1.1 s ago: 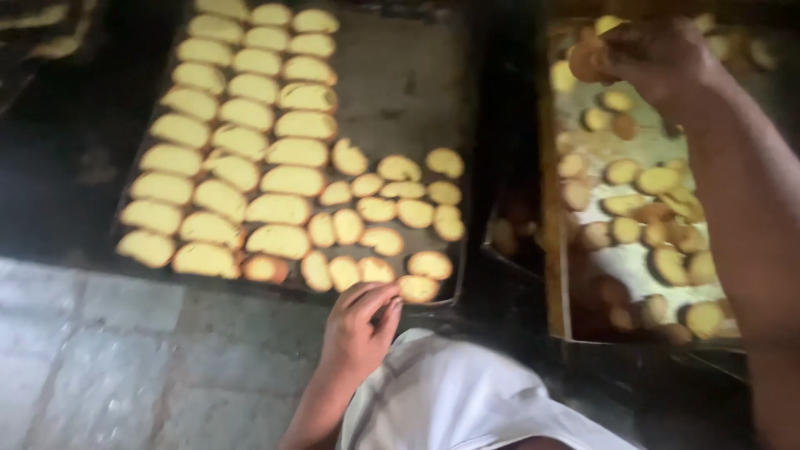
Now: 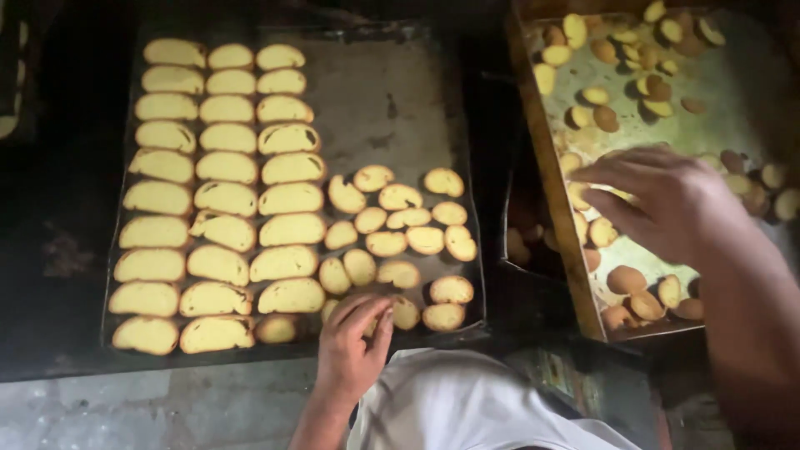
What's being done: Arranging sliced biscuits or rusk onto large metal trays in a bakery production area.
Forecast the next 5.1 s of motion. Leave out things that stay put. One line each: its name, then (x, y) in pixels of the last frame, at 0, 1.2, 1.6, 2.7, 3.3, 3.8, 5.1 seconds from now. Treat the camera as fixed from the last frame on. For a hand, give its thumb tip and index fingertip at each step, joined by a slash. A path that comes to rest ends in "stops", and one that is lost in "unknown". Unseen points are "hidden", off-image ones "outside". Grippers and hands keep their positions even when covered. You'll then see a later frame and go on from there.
small bunch of yellow rusk slices: hidden hidden (667, 185) (641, 195) (625, 217) stops
left hand: (389, 312)/(388, 301) (669, 206)/(673, 179) (665, 203)/(655, 201) (643, 197)/(644, 180) (614, 230)/(614, 209) (613, 225)/(613, 209) (626, 234)/(612, 188)
right hand: (584, 189)/(581, 175) (771, 253)/(766, 251) (767, 253)/(771, 247) (780, 256)/(765, 255) (798, 251)/(796, 229) (744, 250)/(747, 216) outside

